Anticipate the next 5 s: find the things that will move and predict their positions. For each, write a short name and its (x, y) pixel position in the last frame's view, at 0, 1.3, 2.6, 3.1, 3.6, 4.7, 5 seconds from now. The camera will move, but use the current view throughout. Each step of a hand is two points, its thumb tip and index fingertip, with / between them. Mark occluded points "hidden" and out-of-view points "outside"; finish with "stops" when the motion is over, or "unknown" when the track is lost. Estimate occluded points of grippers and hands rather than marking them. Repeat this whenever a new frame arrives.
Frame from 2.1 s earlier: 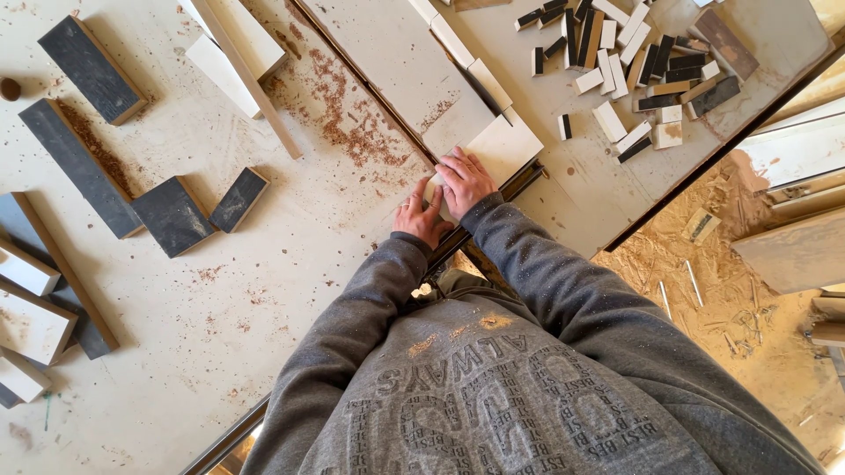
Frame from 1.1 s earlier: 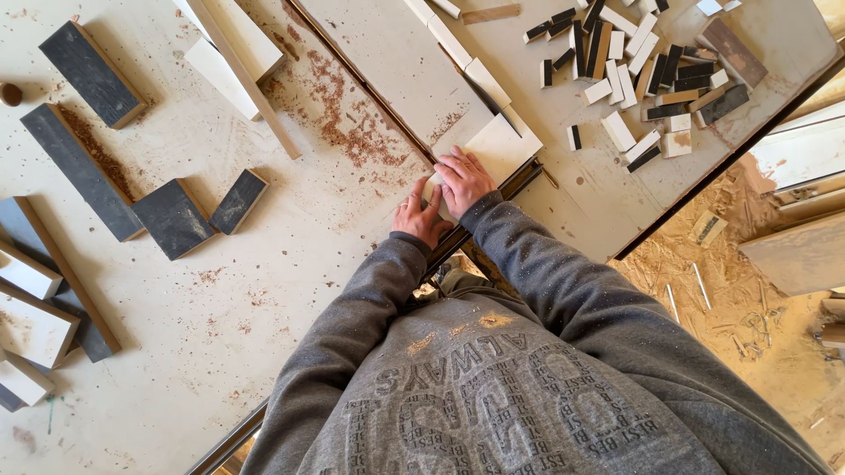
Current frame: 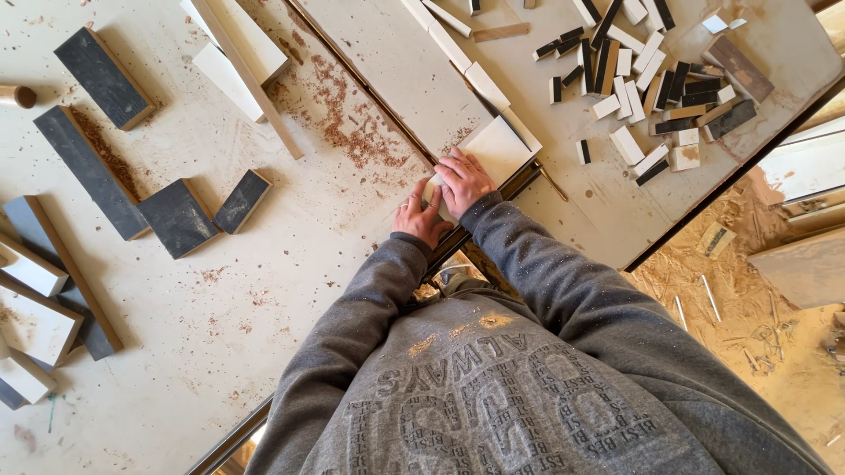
white laminated board: (486, 160) (490, 152) (499, 172) stops
sliding saw table: (198, 224) (205, 208) (208, 240) stops
right hand: (444, 184)/(438, 166) (446, 174)/(442, 158) (457, 196)/(448, 181) stops

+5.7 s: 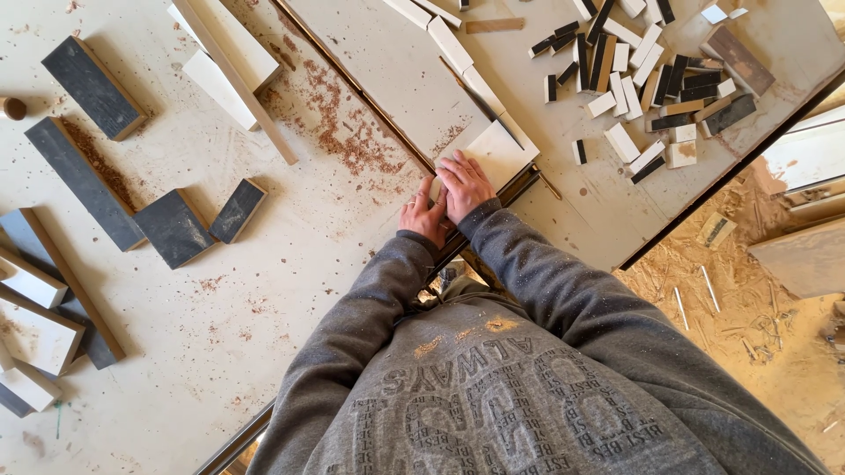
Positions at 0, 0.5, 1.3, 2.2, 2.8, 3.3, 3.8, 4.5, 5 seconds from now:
white laminated board: (488, 161) (489, 160) (484, 150) (500, 191) (502, 186) stops
sliding saw table: (195, 231) (196, 228) (195, 216) (211, 247) (208, 253) (207, 253) stops
left hand: (450, 226)/(445, 184) (450, 225)/(444, 184) (444, 213)/(442, 171) (457, 252)/(456, 213) (452, 239)/(459, 209) stops
right hand: (449, 184)/(439, 169) (449, 182)/(439, 168) (447, 168)/(437, 156) (459, 212)/(450, 196) stops

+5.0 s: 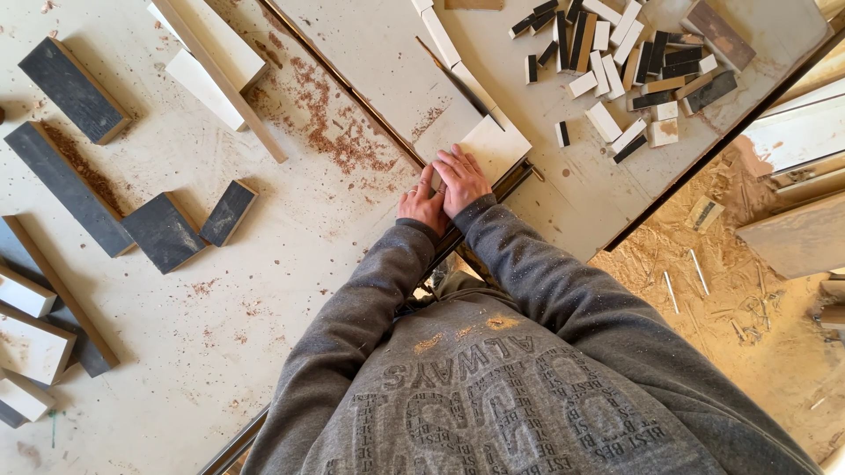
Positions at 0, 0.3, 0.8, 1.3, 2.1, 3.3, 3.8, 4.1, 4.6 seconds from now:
white laminated board: (487, 150) (485, 152) (482, 152) (483, 151) (483, 150) (477, 164) (477, 161) stops

